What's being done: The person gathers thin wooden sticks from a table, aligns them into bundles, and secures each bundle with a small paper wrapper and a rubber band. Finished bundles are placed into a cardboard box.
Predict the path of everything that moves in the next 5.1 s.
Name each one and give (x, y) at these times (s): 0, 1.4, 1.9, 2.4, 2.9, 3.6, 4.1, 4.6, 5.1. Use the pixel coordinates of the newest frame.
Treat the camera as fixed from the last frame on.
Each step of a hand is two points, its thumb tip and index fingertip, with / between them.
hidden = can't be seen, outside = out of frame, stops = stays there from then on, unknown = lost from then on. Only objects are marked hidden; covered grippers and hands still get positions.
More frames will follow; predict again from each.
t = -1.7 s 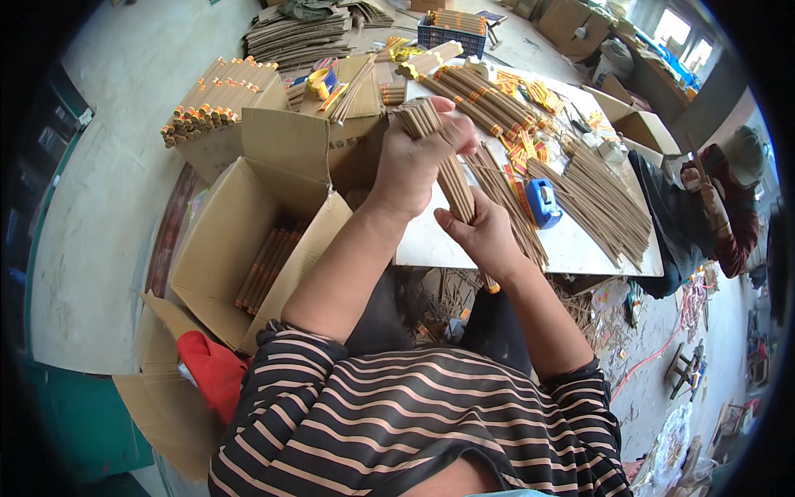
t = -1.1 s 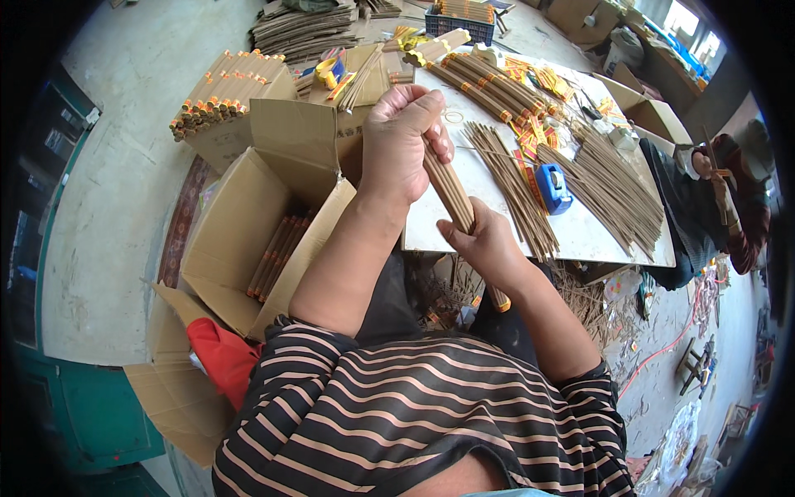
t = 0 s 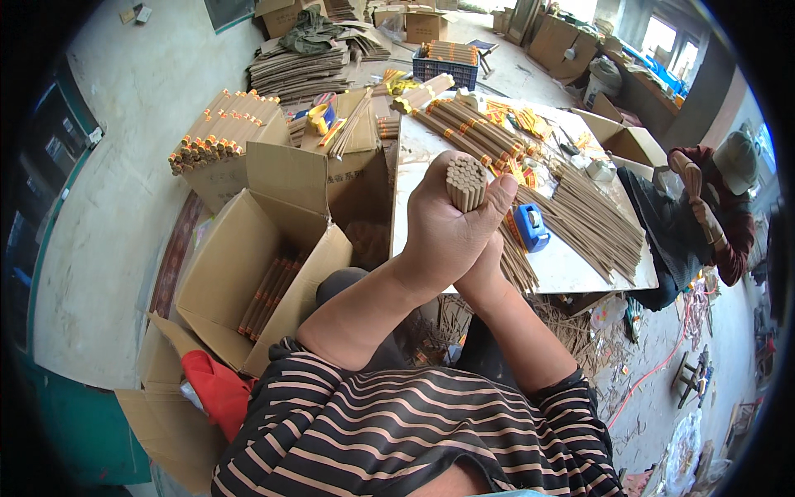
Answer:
bundle of thin wooden sticks: (467, 205) (402, 333) (397, 324) (400, 318) (400, 321) (400, 321) (398, 328) (403, 351) (403, 356)
red and yellow paper wrapper: hidden hidden hidden hidden hidden (512, 185) (501, 192) (450, 291) (457, 294)
left hand: (509, 183)/(482, 183) (472, 310)/(463, 300) (446, 296)/(433, 296) (447, 295)/(436, 296) (449, 293)/(443, 295) (448, 293)/(442, 295) (456, 297)/(441, 299) (466, 314)/(465, 305) (465, 320)/(465, 304)
right hand: (431, 228)/(444, 197) (457, 272)/(461, 265) (524, 234)/(524, 236) (508, 225)/(519, 228) (510, 195)/(514, 196) (500, 199)/(513, 200) (506, 192)/(501, 194) (457, 291)/(460, 290) (461, 292)/(469, 292)

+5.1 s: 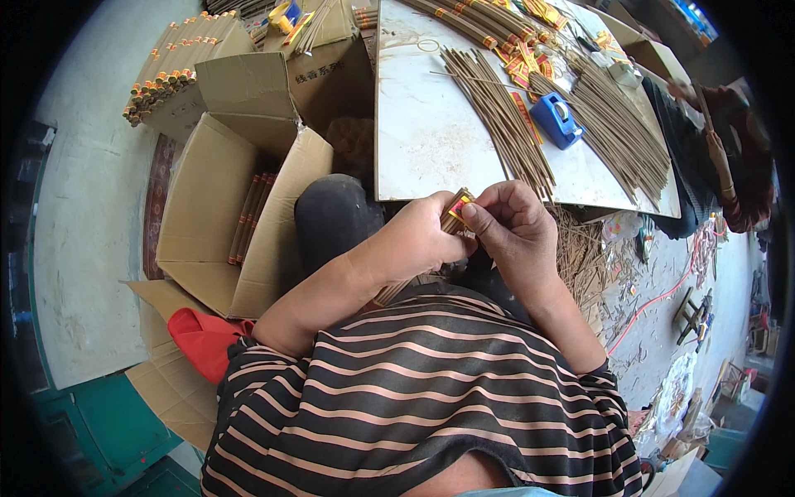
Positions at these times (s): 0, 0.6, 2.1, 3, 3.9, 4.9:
bundle of thin wooden sticks: (395, 288) (401, 283) (438, 280) (457, 288) (445, 291) (412, 289)
red and yellow paper wrapper: (461, 209) (470, 211) (492, 225) (496, 260) (513, 271) (478, 215)
left hand: (472, 241)/(472, 218) (458, 198)/(468, 232) (484, 223)/(474, 176) (498, 248)/(499, 222) (501, 231)/(517, 252) (476, 209)/(476, 207)
right hand: (467, 208)/(477, 206) (474, 218)/(479, 197) (493, 240)/(477, 221) (503, 258)/(492, 245) (513, 279)/(505, 263) (488, 222)/(482, 229)

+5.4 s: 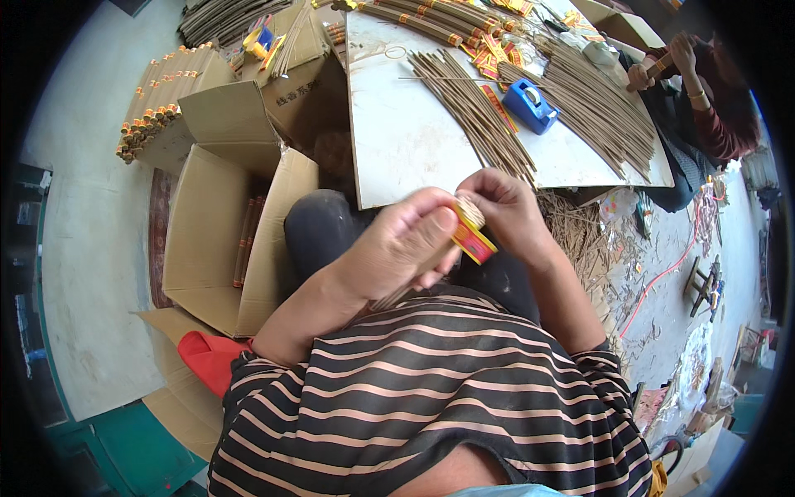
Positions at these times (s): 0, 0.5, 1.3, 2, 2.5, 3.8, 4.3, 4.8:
bundle of thin wooden sticks: (397, 292) (396, 285) (403, 281) (417, 272) (420, 253) (409, 256) stops
red and yellow paper wrapper: (471, 237) (455, 199) (456, 214) (468, 214) (462, 192) (455, 195) (458, 194) (453, 189)
blue tape dispenser: (529, 107) (529, 107) (529, 107) (529, 107) (529, 107) (535, 127) stops
left hand: (449, 208)/(467, 215) (445, 195)/(452, 197) (440, 198)/(465, 210) (464, 215)/(475, 221) (463, 186)/(465, 205) (455, 190)/(460, 204) (456, 190)/(465, 207) (454, 184)/(457, 200)
right hand: (462, 193)/(461, 192) (457, 207)/(457, 219) (464, 219)/(467, 215) (464, 238)/(477, 204) (533, 105)/(534, 101) (560, 139)/(558, 142) (558, 146)/(556, 151) (565, 145)/(560, 149)

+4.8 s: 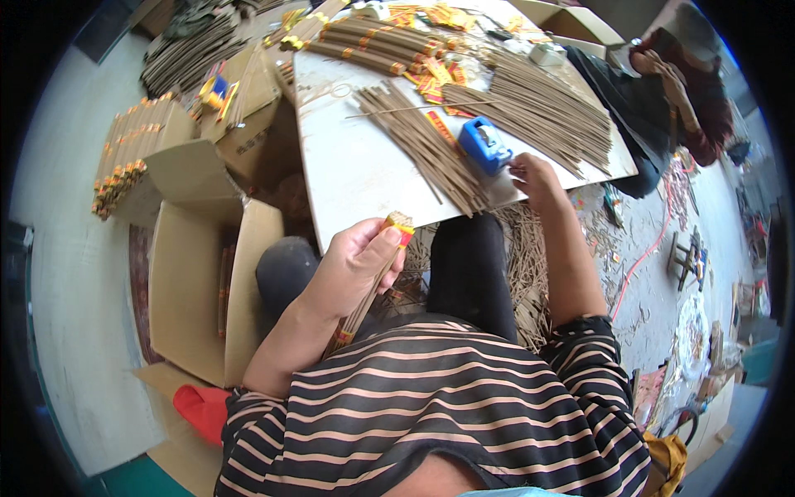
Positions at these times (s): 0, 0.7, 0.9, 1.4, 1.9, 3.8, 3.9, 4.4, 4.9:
bundle of thin wooden sticks: (364, 302) (353, 303) (354, 303) (357, 301) (355, 303) (351, 311) (349, 311) (352, 305) (356, 303)
red and yellow paper wrapper: (399, 231) (385, 225) (387, 224) (389, 224) (387, 224) (393, 230) (389, 229) (381, 226) (389, 224)
piece of clear tape: (509, 166) (391, 241) (390, 241) (395, 233) (406, 235) (404, 236) (405, 236) (405, 240) (393, 236)
left hand: (397, 228)/(406, 240) (404, 245)/(398, 235) (404, 247)/(399, 237) (405, 243)/(400, 234) (399, 244)/(399, 230) (384, 229)/(405, 238) (381, 227)/(402, 236) (393, 238)/(398, 235) (401, 244)/(398, 229)
right hand: (517, 157)/(513, 161) (395, 249)/(404, 246) (392, 253)/(400, 247) (399, 241)/(411, 238) (410, 232)/(421, 231) (412, 244)/(418, 243) (416, 241)/(421, 239) (413, 252)/(423, 248) (396, 247)/(406, 248)

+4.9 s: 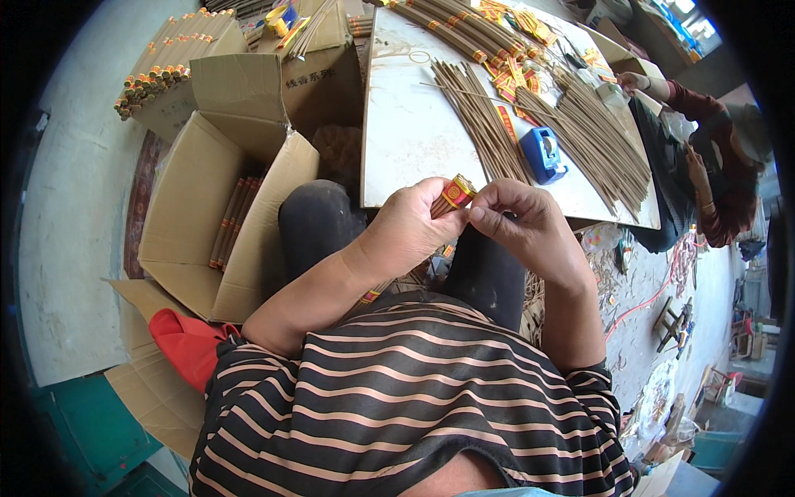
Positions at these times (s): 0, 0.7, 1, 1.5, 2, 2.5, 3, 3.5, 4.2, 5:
bundle of thin wooden sticks: (399, 262) (406, 257) (407, 256) (405, 260) (403, 270) (408, 259) (408, 256) (413, 252) (461, 168) (466, 111)
red and yellow paper wrapper: (457, 194) (458, 194) (460, 196) (462, 200) (466, 201) (463, 201) (461, 194) (466, 191) (470, 114) (476, 55)
left hand: (466, 216)/(462, 201) (461, 214)/(458, 198) (467, 216)/(458, 204) (470, 221)/(466, 209) (464, 197)/(468, 223) (455, 182)/(473, 170) (449, 166)/(479, 165) (459, 163)/(486, 163) (530, 116)/(507, 109) (520, 56)/(495, 53)
right hand: (471, 215)/(475, 220) (465, 203)/(478, 212) (469, 207)/(486, 216) (465, 211)/(494, 223) (467, 218)/(485, 218) (465, 216)/(477, 201) (471, 205)/(466, 195) (479, 194)/(467, 188) (424, 196)/(445, 181) (426, 134)/(444, 114)

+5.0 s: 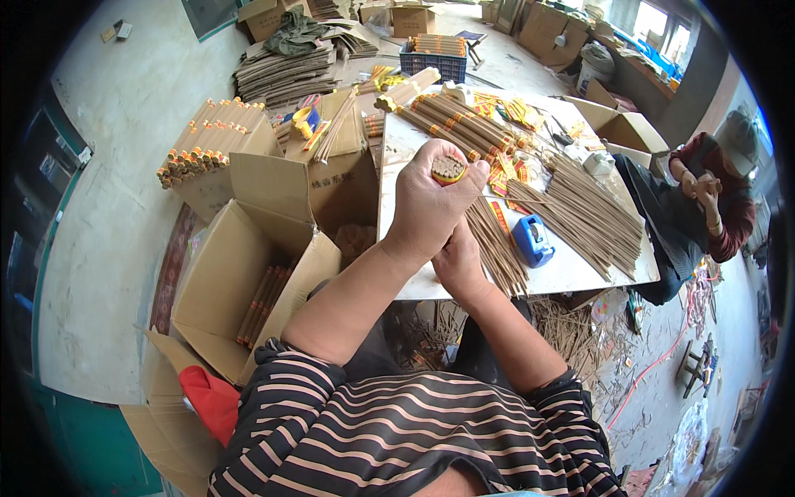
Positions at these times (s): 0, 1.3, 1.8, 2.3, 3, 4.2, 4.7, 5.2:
bundle of thin wooden sticks: (450, 217) (402, 248) (369, 246) (351, 246) (268, 236) (321, 319) (264, 307) (264, 307)
red and yellow paper wrapper: (448, 174) (349, 132) (323, 142) (306, 157) hidden hidden hidden hidden
left hand: (480, 169)/(463, 169) (363, 140)/(377, 151) (385, 208)/(386, 219) (365, 199)/(362, 219) (297, 186)/(297, 192) (316, 319)/(317, 319) (364, 259)/(366, 242) (419, 334)/(437, 307)
right hand: (423, 238)/(437, 219) (403, 289)/(416, 290) (386, 301)/(394, 303) (377, 303)/(386, 305) (350, 297)/(361, 280) (397, 279)/(406, 280) (368, 275)/(358, 260) (365, 333)/(347, 322)

